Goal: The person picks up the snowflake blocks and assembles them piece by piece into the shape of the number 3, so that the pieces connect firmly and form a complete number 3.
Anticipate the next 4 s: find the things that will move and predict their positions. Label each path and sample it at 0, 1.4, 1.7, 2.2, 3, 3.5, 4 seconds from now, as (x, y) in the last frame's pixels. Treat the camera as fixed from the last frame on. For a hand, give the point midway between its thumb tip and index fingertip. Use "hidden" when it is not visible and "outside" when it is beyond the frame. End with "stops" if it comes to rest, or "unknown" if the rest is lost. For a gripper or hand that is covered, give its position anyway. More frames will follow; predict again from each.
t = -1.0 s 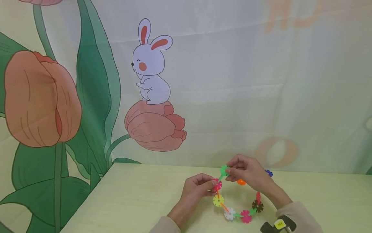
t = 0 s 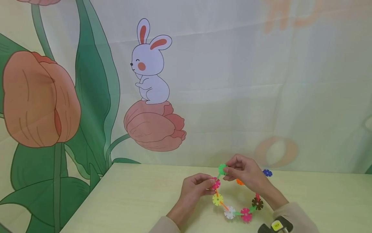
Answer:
multicolored snowflake block chain: (217, 199) (217, 201) (216, 201) (215, 201) (213, 202) (210, 201) (210, 199)
green snowflake block: (223, 170) (222, 171) (222, 172) (223, 172) (225, 174) (227, 177) (229, 178)
right hand: (222, 165) (221, 167) (221, 167) (222, 167) (230, 164) (234, 171) (233, 171)

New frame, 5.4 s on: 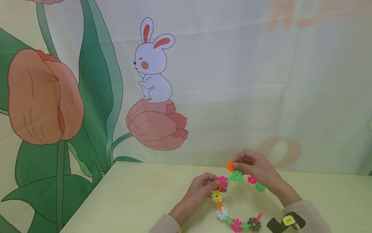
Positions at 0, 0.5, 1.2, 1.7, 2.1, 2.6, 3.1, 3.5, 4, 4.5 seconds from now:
green snowflake block: (237, 176) (240, 183) (242, 195) (244, 197) (244, 198) (241, 196) (237, 194) (236, 193) (239, 194) (240, 196)
orange snowflake block: (232, 166) (231, 167) (225, 175) (226, 176) (225, 177) (222, 175) (222, 175) (221, 176) (222, 178) (223, 179)
right hand: (230, 161) (228, 161) (222, 167) (223, 167) (222, 168) (219, 169) (218, 170) (218, 171) (232, 160) (251, 174)

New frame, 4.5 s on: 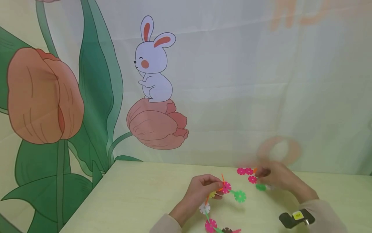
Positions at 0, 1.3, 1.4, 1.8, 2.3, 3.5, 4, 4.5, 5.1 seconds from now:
green snowflake block: (240, 196) (242, 202) (243, 202) (243, 203) (242, 204) (241, 201) (240, 204) (241, 206) (242, 208)
orange snowflake block: (223, 179) (227, 182) (227, 182) (228, 183) (227, 184) (224, 185) (225, 186) (225, 188) (226, 190)
green snowflake block: (261, 187) (237, 170) (233, 169) (228, 173) (226, 175) (222, 176) (222, 178) (223, 179) (224, 181)
right hand: (251, 174) (234, 163) (232, 163) (225, 166) (223, 167) (221, 169) (239, 165) (246, 175) (245, 171)

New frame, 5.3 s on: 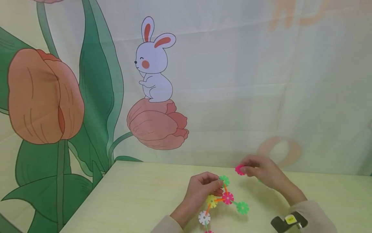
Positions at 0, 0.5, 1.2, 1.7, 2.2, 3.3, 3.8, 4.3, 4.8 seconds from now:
multicolored snowflake block chain: (212, 202) (212, 201) (213, 203) (212, 203) (213, 204) (222, 209) stops
green snowflake block: (242, 208) (244, 209) (245, 211) (245, 210) (245, 209) (251, 201) stops
pink snowflake block: (240, 170) (230, 171) (228, 174) (226, 174) stops
right hand: (236, 165) (228, 166) (225, 168) (225, 168) (223, 167) (239, 165) (237, 172) (237, 173) (233, 160)

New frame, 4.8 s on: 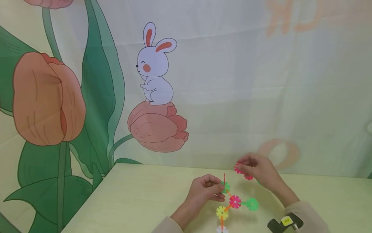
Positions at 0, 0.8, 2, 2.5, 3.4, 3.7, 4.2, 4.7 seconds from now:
multicolored snowflake block chain: (222, 212) (222, 214) (221, 218) (220, 221) (222, 225) (222, 225) (223, 225) (222, 222)
green snowflake block: (252, 205) (251, 205) (251, 207) (249, 210) (250, 213) (251, 213) (251, 213) (250, 210)
orange snowflake block: (230, 194) (230, 196) (228, 199) (225, 201) stops
green snowflake block: (225, 187) (225, 189) (222, 192) (220, 194) stops
pink snowflake block: (224, 179) (225, 180) (221, 184) stops
pink snowflake block: (239, 168) (226, 169) (221, 175) (219, 177) stops
pink snowflake block: (249, 176) (249, 176) (249, 176) (249, 176) (249, 175) (249, 177) (246, 175) (229, 169)
left hand: (221, 180) (222, 181) (217, 173) stops
right hand: (233, 163) (224, 162) (219, 169) (231, 161) (242, 171) (241, 173) (240, 173) (227, 165)

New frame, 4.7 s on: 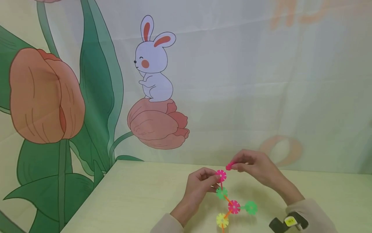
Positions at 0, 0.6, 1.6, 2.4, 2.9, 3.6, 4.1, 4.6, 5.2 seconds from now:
multicolored snowflake block chain: (223, 220) (223, 219) (223, 221) (228, 224) (229, 221) (231, 221) (232, 223) stops
pink snowflake block: (230, 166) (228, 168) (226, 169) (223, 170) (222, 169) (222, 169) (223, 170) stops
green snowflake block: (263, 179) (263, 179) (263, 179) (263, 179) (263, 179) (259, 178) (258, 176) (246, 159) (229, 163)
right hand: (228, 163) (227, 165) (224, 166) (225, 163) (255, 164) (258, 171) (253, 170) (240, 156) (227, 157)

